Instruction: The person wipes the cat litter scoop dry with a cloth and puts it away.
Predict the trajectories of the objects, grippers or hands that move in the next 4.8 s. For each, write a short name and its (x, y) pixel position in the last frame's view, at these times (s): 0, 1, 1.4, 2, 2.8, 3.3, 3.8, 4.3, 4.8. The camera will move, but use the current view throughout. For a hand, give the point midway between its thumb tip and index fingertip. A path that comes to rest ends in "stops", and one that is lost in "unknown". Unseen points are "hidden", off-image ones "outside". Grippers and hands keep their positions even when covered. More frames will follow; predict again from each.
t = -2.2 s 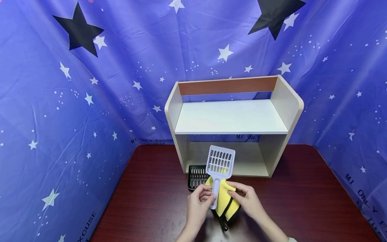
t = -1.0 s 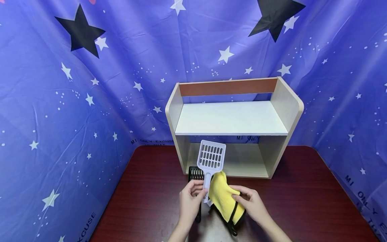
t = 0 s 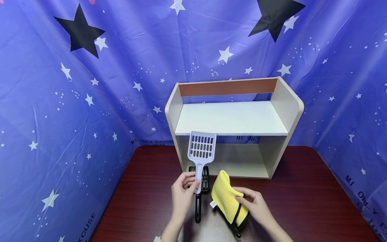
pale lavender litter scoop: (201, 157) (193, 139) (192, 132) (189, 127) (189, 122) (190, 117) stops
left hand: (201, 178) (194, 160) (193, 151) (190, 141) (191, 136) (191, 130) (189, 133) (187, 151) (187, 175)

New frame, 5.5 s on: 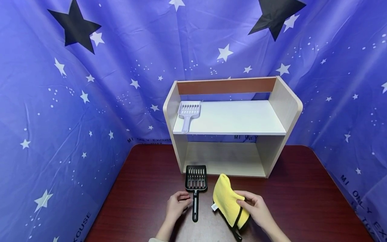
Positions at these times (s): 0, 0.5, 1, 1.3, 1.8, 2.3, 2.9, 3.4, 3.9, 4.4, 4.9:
black litter scoop: (196, 186) (196, 186) (197, 186) (198, 186) (197, 186) (206, 188) (212, 193) (213, 193) (215, 193) (220, 195) (219, 193)
yellow cloth with black trim: (230, 201) (230, 202) (232, 201) (235, 200) (240, 198) (239, 203) (238, 198) stops
left hand: (193, 199) (198, 201) (196, 200) (192, 196) (188, 195) (196, 196) (204, 200) (205, 199) (208, 200) (214, 201) (212, 200)
right hand: (237, 198) (238, 198) (241, 197) (243, 196) (249, 193) (246, 194) (247, 181) (247, 182) (245, 183) (248, 182) (250, 181)

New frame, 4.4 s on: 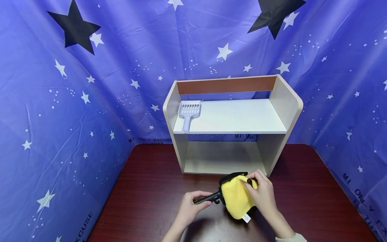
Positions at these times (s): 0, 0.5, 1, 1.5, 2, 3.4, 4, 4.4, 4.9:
yellow cloth with black trim: (238, 196) (237, 195) (243, 192) (238, 190) (237, 192) (242, 191) (251, 189) (256, 188) (259, 182)
left hand: (214, 201) (213, 199) (209, 199) (211, 196) (213, 198) (210, 197) (206, 196) stops
right hand: (248, 181) (250, 180) (256, 179) (251, 182) (247, 180) (255, 178) (265, 177) (271, 177) (272, 175)

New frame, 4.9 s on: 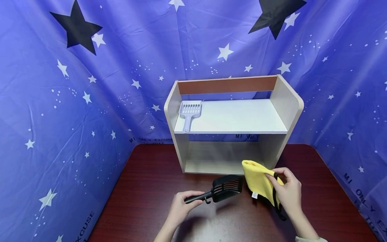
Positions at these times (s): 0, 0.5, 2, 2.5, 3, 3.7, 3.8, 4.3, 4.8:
black litter scoop: (220, 191) (224, 196) (223, 198) (222, 197) (222, 195) (223, 194) (224, 195) (228, 198) (229, 202)
yellow cloth with black trim: (260, 182) (254, 182) (230, 183) (227, 182) (230, 180) (243, 183) (245, 184) (235, 185) (229, 190)
left hand: (206, 199) (210, 202) (212, 203) (210, 202) (208, 202) (208, 200) (208, 201) (210, 203) (211, 206)
right hand: (273, 175) (263, 174) (236, 193) (239, 191) (245, 187) (253, 183) (253, 182) (247, 181) (243, 187)

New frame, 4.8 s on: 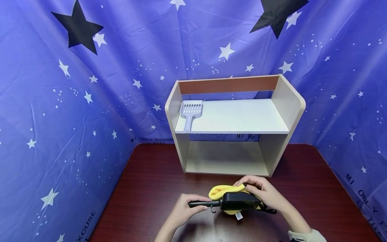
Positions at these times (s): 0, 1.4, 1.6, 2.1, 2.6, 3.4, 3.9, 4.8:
black litter scoop: (230, 202) (222, 194) (220, 193) (219, 191) (224, 196) (227, 201) (226, 200) (219, 192)
yellow cloth with black trim: (230, 190) (249, 191) (250, 191) (250, 191) (241, 183) (231, 189) (232, 187) (248, 191)
left hand: (212, 206) (204, 200) (203, 199) (202, 198) (206, 202) (210, 205) (208, 204) (201, 198)
right hand: (244, 188) (254, 185) (256, 185) (257, 180) (250, 178) (243, 185) (245, 185) (253, 184)

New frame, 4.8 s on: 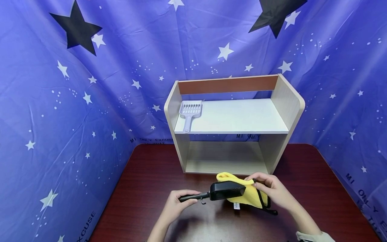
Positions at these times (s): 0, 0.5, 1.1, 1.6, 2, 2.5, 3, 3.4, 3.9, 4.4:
black litter scoop: (218, 192) (209, 180) (216, 174) (219, 176) (218, 175) (214, 172) (213, 170) (214, 169) (209, 169) (215, 176)
yellow cloth with black trim: (247, 191) (248, 192) (239, 180) (240, 176) (238, 181) (230, 190) (226, 194) (224, 197) (231, 187) (237, 178)
left hand: (201, 199) (195, 191) (207, 190) (214, 197) (215, 195) (212, 191) (211, 189) (211, 188) (207, 188) (211, 195)
right hand: (253, 184) (258, 178) (250, 169) (249, 169) (246, 173) (238, 179) (234, 181) (232, 184) (242, 177) (248, 169)

